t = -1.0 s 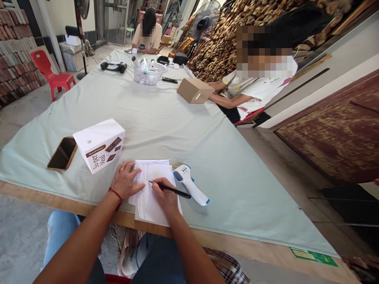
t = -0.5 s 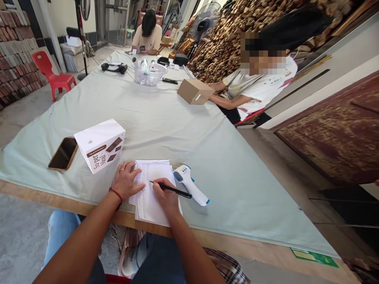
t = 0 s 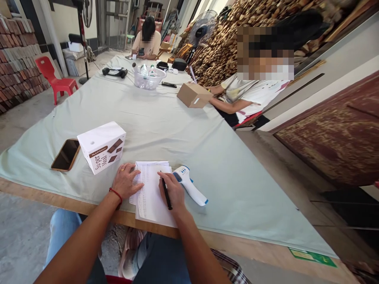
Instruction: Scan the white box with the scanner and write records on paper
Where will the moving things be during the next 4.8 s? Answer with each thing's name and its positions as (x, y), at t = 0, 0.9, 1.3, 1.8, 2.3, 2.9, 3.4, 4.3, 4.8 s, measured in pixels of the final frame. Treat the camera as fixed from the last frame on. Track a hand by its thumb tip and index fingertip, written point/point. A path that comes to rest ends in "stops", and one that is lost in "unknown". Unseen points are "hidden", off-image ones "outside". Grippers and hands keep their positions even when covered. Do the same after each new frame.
white Super Meal box: (102, 148) (103, 144) (124, 153) (121, 156) (123, 154) (121, 154) (111, 144) (100, 140) (100, 140)
white and blue handheld scanner: (189, 185) (186, 181) (174, 174) (137, 161) (139, 159) (137, 159) (157, 166) (188, 180) (193, 186)
left hand: (141, 185)/(141, 175) (105, 162)/(91, 150) (114, 165)/(109, 154) (113, 167)/(110, 154) (114, 166)/(111, 154) (113, 165)/(110, 154) (109, 162)/(95, 149) (141, 175)/(140, 164) (144, 186)/(144, 171)
right hand: (163, 180)/(157, 173) (184, 184)/(188, 178) (163, 180)/(162, 177) (132, 163)/(131, 171) (130, 162)/(130, 172) (129, 161)/(128, 169) (148, 173)/(147, 178) (188, 188)/(192, 179) (169, 182)/(171, 178)

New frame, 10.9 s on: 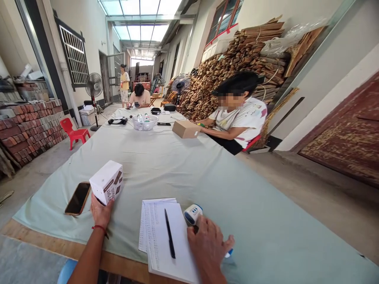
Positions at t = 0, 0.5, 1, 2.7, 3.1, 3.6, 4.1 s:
white Super Meal box: (119, 188) (128, 193) (129, 193) (126, 188) (120, 184) stops
white and blue handheld scanner: (197, 219) (191, 212) (143, 222) (146, 223) (174, 231) (201, 224) (209, 233)
right hand: (196, 225)/(200, 213) (189, 221)/(194, 209) (138, 221)/(136, 233) (140, 223)/(140, 229) (167, 231)/(165, 238) (200, 231)/(205, 221) (174, 223)/(177, 219)

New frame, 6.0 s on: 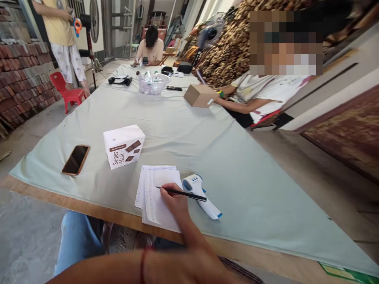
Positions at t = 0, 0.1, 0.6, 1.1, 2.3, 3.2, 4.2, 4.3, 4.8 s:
left hand: (231, 278)/(242, 279) (179, 199)/(189, 204) (147, 186)/(148, 182) (148, 187)/(150, 186) stops

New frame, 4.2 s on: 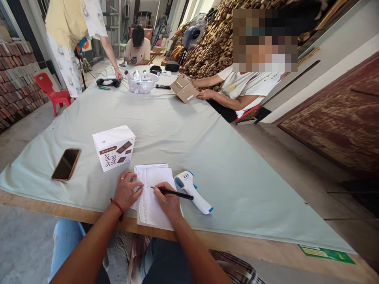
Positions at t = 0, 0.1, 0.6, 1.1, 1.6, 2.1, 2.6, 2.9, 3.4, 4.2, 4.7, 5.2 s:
white Super Meal box: (114, 148) (114, 148) (114, 148) (114, 148) (114, 148) (114, 148) (114, 148) (114, 148) (115, 148) (119, 154) stops
white and blue handheld scanner: (192, 191) (192, 191) (192, 191) (192, 191) (192, 191) (192, 191) (192, 191) (185, 182) (187, 177) (130, 158) stops
black pen: (173, 192) (173, 193) (169, 193) (172, 192) (171, 193) (171, 192) (162, 197) (160, 188) stops
left hand: (141, 188)/(144, 186) (141, 188)/(144, 186) (141, 188)/(144, 187) (140, 188)/(144, 186) (141, 188)/(144, 186) (141, 188)/(144, 186) (140, 188)/(142, 185) (127, 179)/(122, 178) (115, 165)/(101, 154) (111, 165)/(111, 160) stops
right hand: (156, 188)/(156, 190) (155, 188)/(155, 190) (153, 187)/(154, 190) (155, 188)/(155, 190) (154, 188)/(155, 190) (154, 188)/(154, 191) (165, 186)/(155, 178) (183, 186)/(187, 177) (182, 182)/(185, 177) (127, 158)/(128, 166) stops

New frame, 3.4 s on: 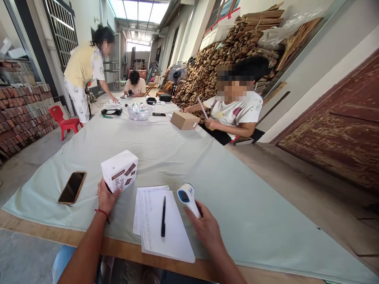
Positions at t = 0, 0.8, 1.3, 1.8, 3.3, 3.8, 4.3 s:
white Super Meal box: (120, 171) (124, 176) (123, 176) (123, 176) (111, 170) stops
white and blue handheld scanner: (189, 200) (134, 181) (135, 180) (134, 180) (190, 205) (185, 199) (194, 212)
left hand: (120, 188)/(107, 177) (117, 187)/(116, 182) (117, 186)/(116, 183) (117, 187)/(116, 182) (147, 211)/(146, 194) (153, 224)/(145, 197) (153, 225)/(146, 198)
right hand: (186, 206)/(189, 201) (131, 180)/(133, 188) (132, 180)/(132, 188) (132, 181)/(133, 190) (187, 210)/(189, 204) (180, 205)/(183, 199) (168, 206)/(162, 198)

